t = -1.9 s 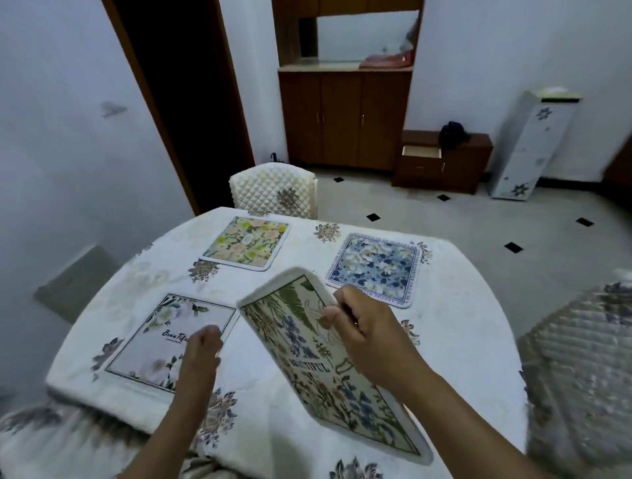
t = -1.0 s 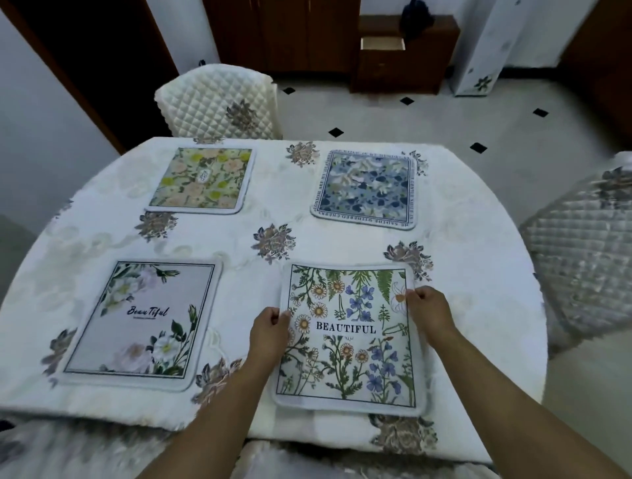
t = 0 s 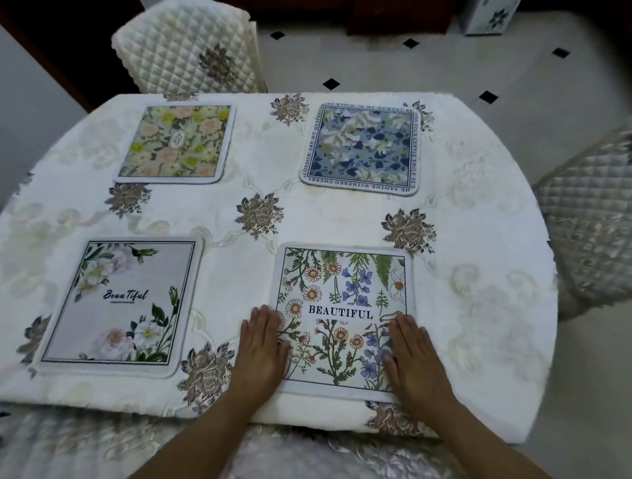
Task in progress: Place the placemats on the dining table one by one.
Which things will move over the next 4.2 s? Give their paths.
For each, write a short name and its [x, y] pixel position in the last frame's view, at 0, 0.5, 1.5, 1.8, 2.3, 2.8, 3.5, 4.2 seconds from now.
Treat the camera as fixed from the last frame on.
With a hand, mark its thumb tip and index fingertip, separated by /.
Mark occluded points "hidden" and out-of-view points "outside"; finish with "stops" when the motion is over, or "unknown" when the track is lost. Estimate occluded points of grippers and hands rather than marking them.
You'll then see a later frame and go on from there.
left hand: [285, 339]/[272, 311] [327, 256]/[318, 235] [290, 383]/[279, 357] [326, 338]/[319, 325] [474, 365]/[446, 339] outside outside outside
right hand: [387, 351]/[394, 321] [335, 269]/[337, 242] [382, 381]/[389, 352] [424, 355]/[427, 346] [626, 393]/[624, 378] outside outside outside

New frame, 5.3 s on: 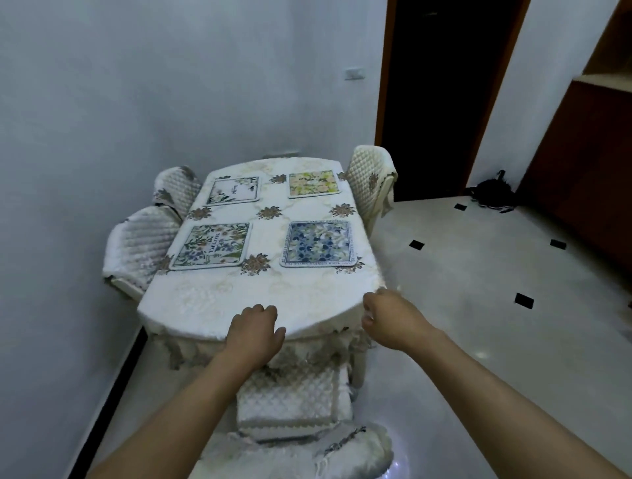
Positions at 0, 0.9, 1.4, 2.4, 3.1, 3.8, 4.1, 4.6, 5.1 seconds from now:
blue floral placemat: [319, 243] [319, 243] [321, 245] [298, 272] [271, 283] [253, 293] [255, 298] stops
left hand: [283, 324]/[271, 317] [302, 269]/[296, 273] [312, 256]/[313, 262] [263, 280]/[263, 277] [222, 281]/[220, 280] [215, 288]/[207, 289] [215, 296]/[209, 292] [232, 296]/[223, 285] [236, 308]/[231, 297]
right hand: [366, 314]/[372, 312] [355, 243]/[358, 244] [338, 223]/[340, 219] [335, 255]/[347, 253] [315, 272]/[327, 275] [288, 290]/[293, 296] [294, 300]/[297, 305] [268, 299]/[274, 288] [274, 307]/[281, 293]

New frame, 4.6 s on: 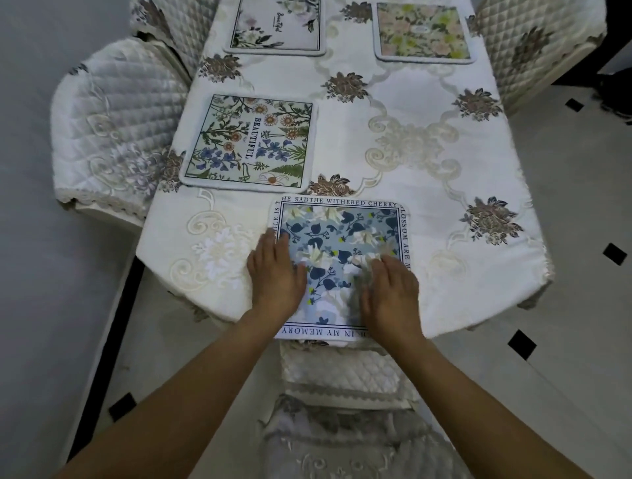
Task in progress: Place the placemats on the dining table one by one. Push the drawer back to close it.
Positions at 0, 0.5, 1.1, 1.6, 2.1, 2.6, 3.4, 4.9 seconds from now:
left hand: [300, 265]/[282, 239] [308, 290]/[295, 261] [324, 208]/[319, 187] [308, 224]/[301, 200] [307, 297]/[296, 274] [305, 313]/[299, 288] outside unknown
right hand: [367, 286]/[377, 265] [374, 299]/[381, 269] [331, 218]/[331, 194] [386, 223]/[398, 201] [389, 301]/[401, 278] [424, 355]/[430, 350] outside unknown

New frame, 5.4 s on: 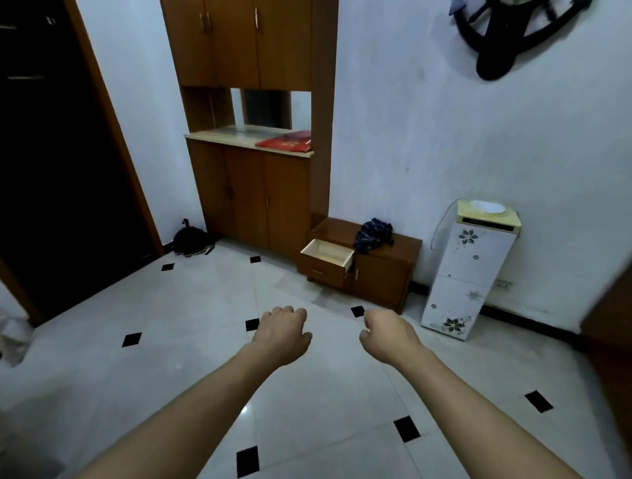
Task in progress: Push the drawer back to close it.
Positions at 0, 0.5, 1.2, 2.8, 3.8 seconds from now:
left hand: [310, 329]/[300, 319] [302, 251]/[297, 247] [286, 205]/[284, 204] [310, 256]/[309, 259] [323, 244]/[324, 244]
right hand: [369, 329]/[371, 331] [342, 259]/[343, 260] [308, 208]/[310, 207] [322, 262]/[323, 267] [337, 248]/[335, 247]

